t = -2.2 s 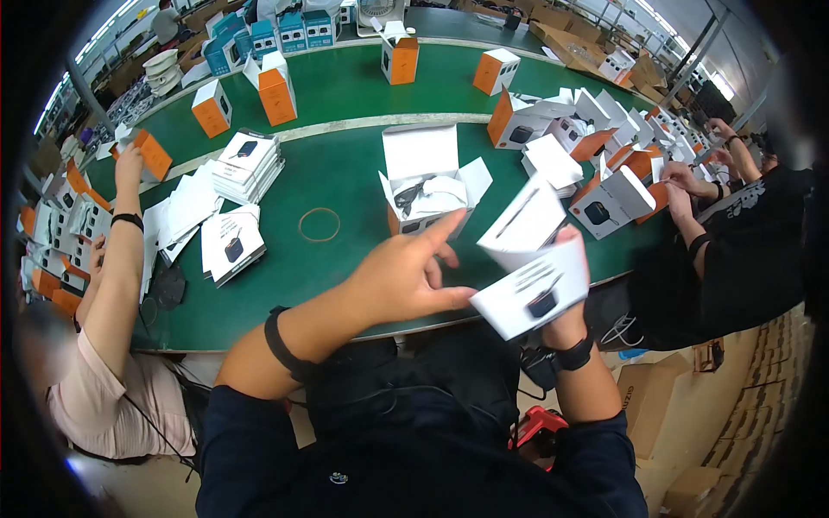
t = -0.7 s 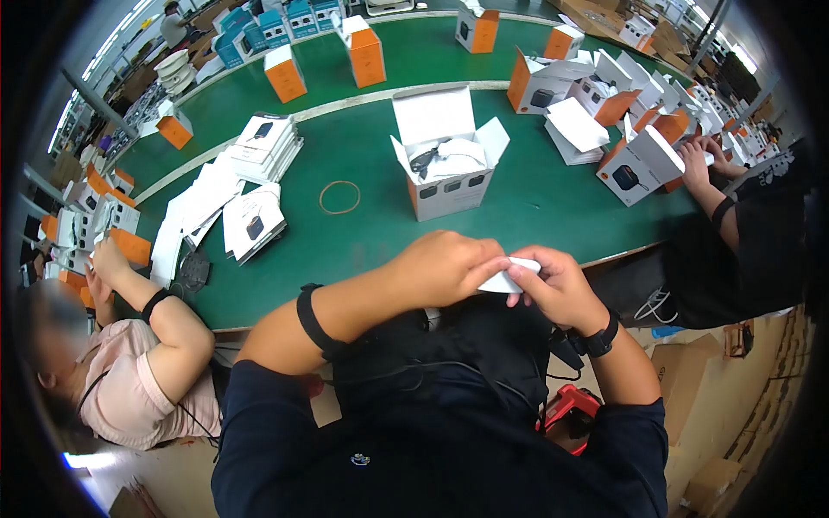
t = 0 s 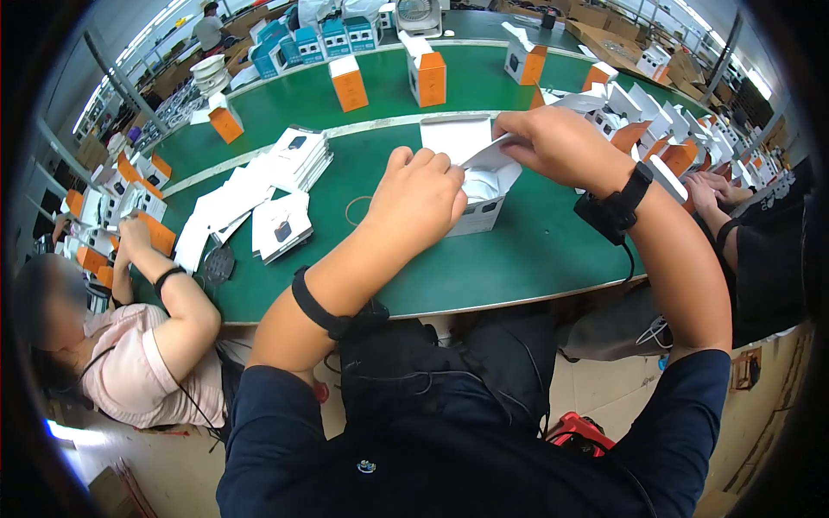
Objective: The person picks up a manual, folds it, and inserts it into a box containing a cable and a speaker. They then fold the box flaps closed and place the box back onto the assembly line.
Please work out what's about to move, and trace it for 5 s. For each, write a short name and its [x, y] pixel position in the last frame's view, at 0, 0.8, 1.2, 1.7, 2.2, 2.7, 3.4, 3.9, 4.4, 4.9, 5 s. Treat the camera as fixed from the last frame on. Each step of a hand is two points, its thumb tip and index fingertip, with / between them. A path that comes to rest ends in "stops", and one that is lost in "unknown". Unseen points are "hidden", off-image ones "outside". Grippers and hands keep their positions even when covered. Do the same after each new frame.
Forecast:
white folded paper manual: [487, 153] [453, 173] hidden hidden hidden hidden hidden hidden hidden hidden hidden
white and orange speaker box: [475, 201] [468, 205] [465, 207] [453, 200] [463, 211] [469, 202] [475, 191] [475, 192] [464, 193] stops
left hand: [449, 194]/[450, 178] [448, 201]/[455, 189] [442, 197]/[450, 182] [382, 155]/[393, 125] [448, 211]/[465, 192] [457, 208]/[478, 186] [455, 213]/[465, 172] [456, 207]/[458, 188] [465, 214]/[469, 188] [465, 209]/[466, 185] [465, 215]/[472, 190]
right hand: [510, 148]/[507, 138] [477, 176]/[472, 167] [468, 174]/[468, 171] [497, 154]/[491, 147] [492, 190]/[487, 161] [491, 207]/[487, 198] [495, 227]/[485, 193] [492, 229]/[501, 187] [487, 231]/[496, 190] [486, 224]/[498, 193] [487, 228]/[497, 199]

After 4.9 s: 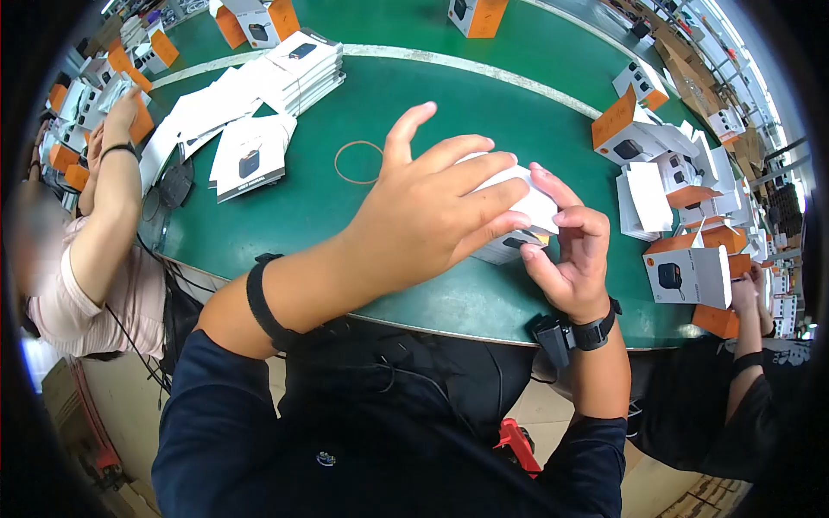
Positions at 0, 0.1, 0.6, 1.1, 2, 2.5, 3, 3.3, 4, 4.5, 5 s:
white and orange speaker box: [516, 218] [514, 219] [523, 219] [501, 7] [575, 21] stops
white and orange speaker box: [477, 16] [477, 16] [477, 16] [477, 16] [629, 93] [500, 217] [530, 249] [530, 249] [530, 249] [515, 248] [513, 252]
white folded paper manual: [649, 196] [649, 196] [649, 196] [649, 196] [649, 188] [651, 191] [640, 240] [550, 316] [507, 345] [589, 205] [557, 195]
left hand: [501, 222]/[516, 188] [499, 229]/[521, 198] [496, 254]/[539, 233] [479, 3]/outside [557, 44]/[563, 50] [419, 114]/[455, 121] [476, 187]/[476, 148] [500, 325]/[526, 292] [491, 342]/[490, 323] [516, 230]/[511, 201] [488, 235]/[495, 214]
right hand: [519, 247]/[556, 219] [518, 253]/[551, 227] [521, 261]/[534, 247] [642, 200]/[661, 182] [629, 201]/[647, 193] [666, 205]/[664, 194] [673, 267]/[660, 258] [600, 336]/[596, 309] [513, 352]/[516, 323] [620, 216]/[624, 192] [598, 216]/[601, 194]

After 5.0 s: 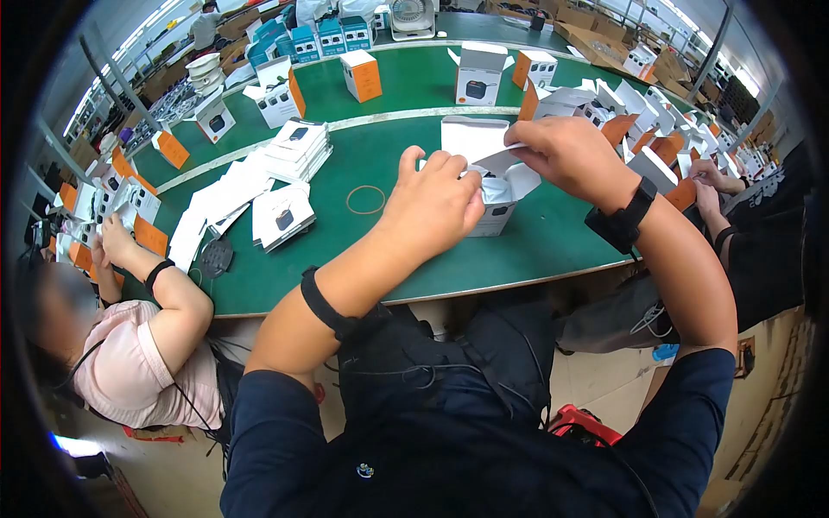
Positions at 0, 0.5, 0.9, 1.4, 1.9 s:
white and orange speaker box: [490, 201] [482, 205] [477, 206] [465, 213] [459, 203]
white folded paper manual: [496, 155] [478, 162] [478, 171] [450, 180] hidden
left hand: [471, 195]/[470, 184] [462, 206]/[460, 197] [457, 207]/[453, 198] [447, 211]/[447, 204] [424, 172]/[417, 145]
right hand: [522, 154]/[517, 142] [499, 157]/[502, 149] [502, 165]/[498, 159] [468, 179]/[466, 171] [501, 185]/[497, 159]

